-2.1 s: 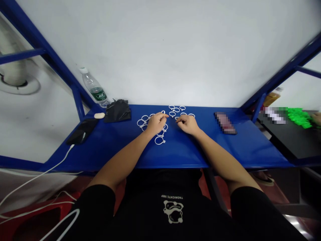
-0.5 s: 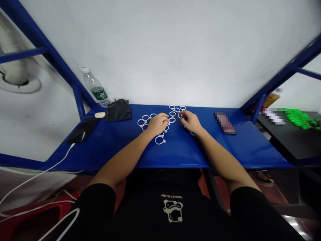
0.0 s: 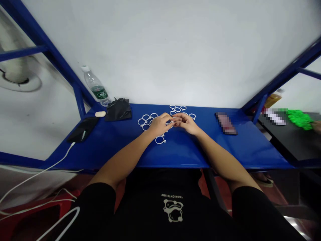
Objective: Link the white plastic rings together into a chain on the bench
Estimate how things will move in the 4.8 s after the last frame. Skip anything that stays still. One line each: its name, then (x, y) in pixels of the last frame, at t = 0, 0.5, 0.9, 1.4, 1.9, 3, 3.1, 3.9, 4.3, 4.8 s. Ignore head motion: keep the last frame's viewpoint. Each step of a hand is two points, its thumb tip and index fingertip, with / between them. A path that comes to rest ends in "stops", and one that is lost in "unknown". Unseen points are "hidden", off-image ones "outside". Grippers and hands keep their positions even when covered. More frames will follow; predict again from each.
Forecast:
white plastic ring: (173, 113) (173, 113) (173, 113) (173, 113) (173, 113) (173, 113) (173, 113) (174, 122) stops
white plastic ring: (194, 132) (194, 132) (193, 132) (192, 129) (192, 129) (175, 126) (175, 127) (176, 130) stops
left hand: (172, 123)/(174, 121) (170, 118)/(169, 116) (168, 118)/(172, 116) (167, 120)/(173, 119) (167, 121)/(173, 124) (174, 129)/(174, 122) (175, 131)/(174, 122) (175, 132)/(176, 121) (175, 131)/(173, 127) (172, 123)/(173, 121)
right hand: (176, 125)/(173, 117) (181, 119)/(179, 117) (184, 128)/(182, 128) (185, 116)/(182, 116) (188, 118)/(182, 118) (176, 121)/(172, 115) (175, 122)/(171, 116) (180, 124)/(172, 118) (181, 120)/(176, 113) (178, 123)/(176, 124)

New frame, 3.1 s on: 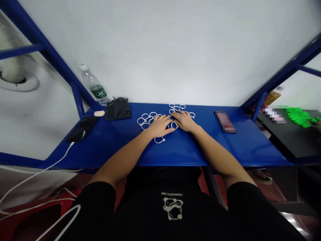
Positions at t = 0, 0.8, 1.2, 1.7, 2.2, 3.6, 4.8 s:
white plastic ring: (173, 112) (173, 121) stops
left hand: (174, 129)/(173, 121) (174, 131)/(175, 119) (174, 130)/(172, 126) (171, 121)/(172, 120) (171, 120)/(174, 118) (169, 120)/(173, 119) (166, 120)/(172, 121)
right hand: (174, 120)/(170, 114) (179, 122)/(171, 116) (180, 119)/(176, 112) (177, 121)/(175, 123) (193, 121)/(189, 120) (183, 122)/(181, 123) (184, 119)/(181, 122)

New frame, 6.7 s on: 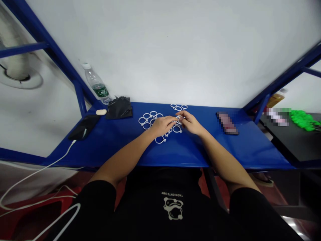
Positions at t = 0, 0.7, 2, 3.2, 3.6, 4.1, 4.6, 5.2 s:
white plastic ring: (185, 114) (185, 114) (185, 114) (167, 115) (166, 116) hidden hidden hidden
left hand: (174, 122)/(178, 121) (170, 116)/(173, 114) (167, 118)/(169, 113) (168, 115)/(169, 112) (168, 114)/(170, 113) (167, 115)/(171, 113) (165, 116)/(171, 115) (167, 120)/(175, 118)
right hand: (178, 117)/(175, 115) (177, 126)/(175, 124) (188, 111)/(186, 110) (186, 119)/(181, 116) (184, 117)/(181, 116) (184, 117)/(181, 117) (185, 120)/(179, 115) (173, 110)/(175, 104)

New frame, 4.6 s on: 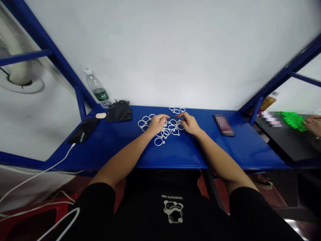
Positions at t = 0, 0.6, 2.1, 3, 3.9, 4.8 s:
left hand: (164, 119)/(169, 117) (166, 123)/(174, 121) (173, 120)/(170, 124) (171, 121)/(168, 127) (167, 122)/(168, 125) (166, 121)/(172, 115)
right hand: (183, 122)/(177, 117) (172, 113)/(173, 107) (176, 116)/(182, 121) (178, 121)/(177, 117) (177, 122)/(174, 117) (177, 123)/(174, 117)

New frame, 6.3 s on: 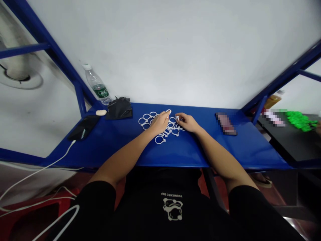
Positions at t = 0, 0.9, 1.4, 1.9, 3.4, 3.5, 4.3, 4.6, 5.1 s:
white plastic ring: hidden hidden hidden hidden (177, 119) (180, 117) (185, 112) (183, 111) (180, 113)
left hand: (167, 116)/(172, 111) (167, 120)/(173, 115) (168, 120)/(170, 123) (173, 124)/(166, 121) (170, 117)/(174, 114) (170, 117)/(174, 114) (169, 118)/(174, 116) (167, 120)/(174, 120) (167, 120)/(172, 123)
right hand: (177, 121)/(174, 115) (179, 119)/(175, 115) (180, 117)/(178, 113) (176, 120)/(172, 112) (178, 121)/(175, 120) (179, 119)/(177, 117) (186, 113)/(183, 110) (187, 112)/(183, 112) (183, 114)/(180, 112)

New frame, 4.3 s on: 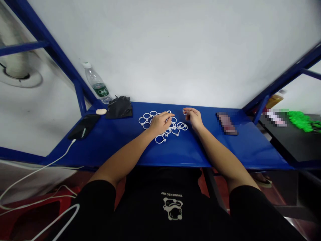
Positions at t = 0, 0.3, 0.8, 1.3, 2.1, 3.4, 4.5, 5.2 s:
white plastic ring: (160, 139) (160, 139) (160, 139) (160, 139) (160, 139) (160, 139) (165, 121) hidden
white plastic ring: (185, 112) (184, 111) (180, 112) (174, 118) hidden hidden hidden hidden
left hand: (170, 117)/(175, 116) (167, 119)/(174, 120) (167, 119)/(173, 122) (168, 122)/(172, 118) (168, 132)/(163, 114) (172, 133)/(170, 118) (167, 119)/(164, 110) (174, 121)/(174, 121)
right hand: (187, 112)/(184, 110) (187, 112)/(184, 111) (183, 113)/(181, 112) (178, 116)/(176, 115) (170, 134)/(168, 116) (169, 138)/(168, 118) (167, 122)/(169, 111) (171, 107)/(168, 116)

